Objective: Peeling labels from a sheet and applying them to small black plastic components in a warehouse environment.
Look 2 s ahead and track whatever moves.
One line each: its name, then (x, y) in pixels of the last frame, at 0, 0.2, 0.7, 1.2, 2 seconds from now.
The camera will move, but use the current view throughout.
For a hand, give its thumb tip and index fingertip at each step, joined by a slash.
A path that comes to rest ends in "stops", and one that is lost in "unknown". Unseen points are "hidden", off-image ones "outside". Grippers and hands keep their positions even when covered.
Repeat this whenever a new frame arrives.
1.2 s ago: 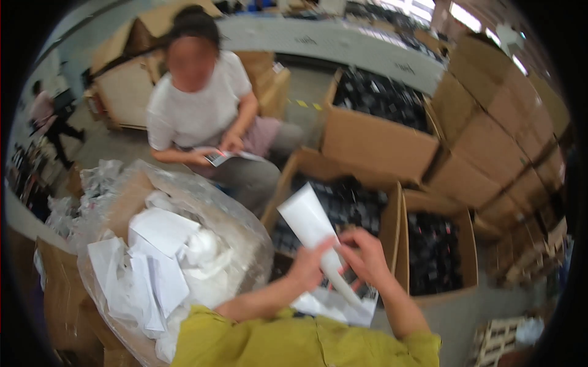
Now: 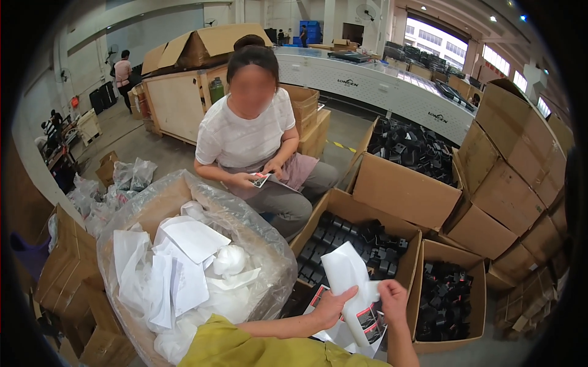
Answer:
white label backing sheet: (353, 289) (349, 289) (355, 320) (345, 328) (354, 320)
small red and black label: (372, 291) (398, 295) (378, 313) (372, 307) (363, 270)
left hand: (354, 288)/(355, 284) (350, 288)/(351, 281) (322, 326)/(319, 324) (335, 320)/(340, 311) (358, 277)/(356, 269)
right hand: (383, 284)/(380, 287) (402, 287)/(397, 288) (378, 305)/(377, 307) (378, 301)/(378, 302) (379, 277)/(378, 276)

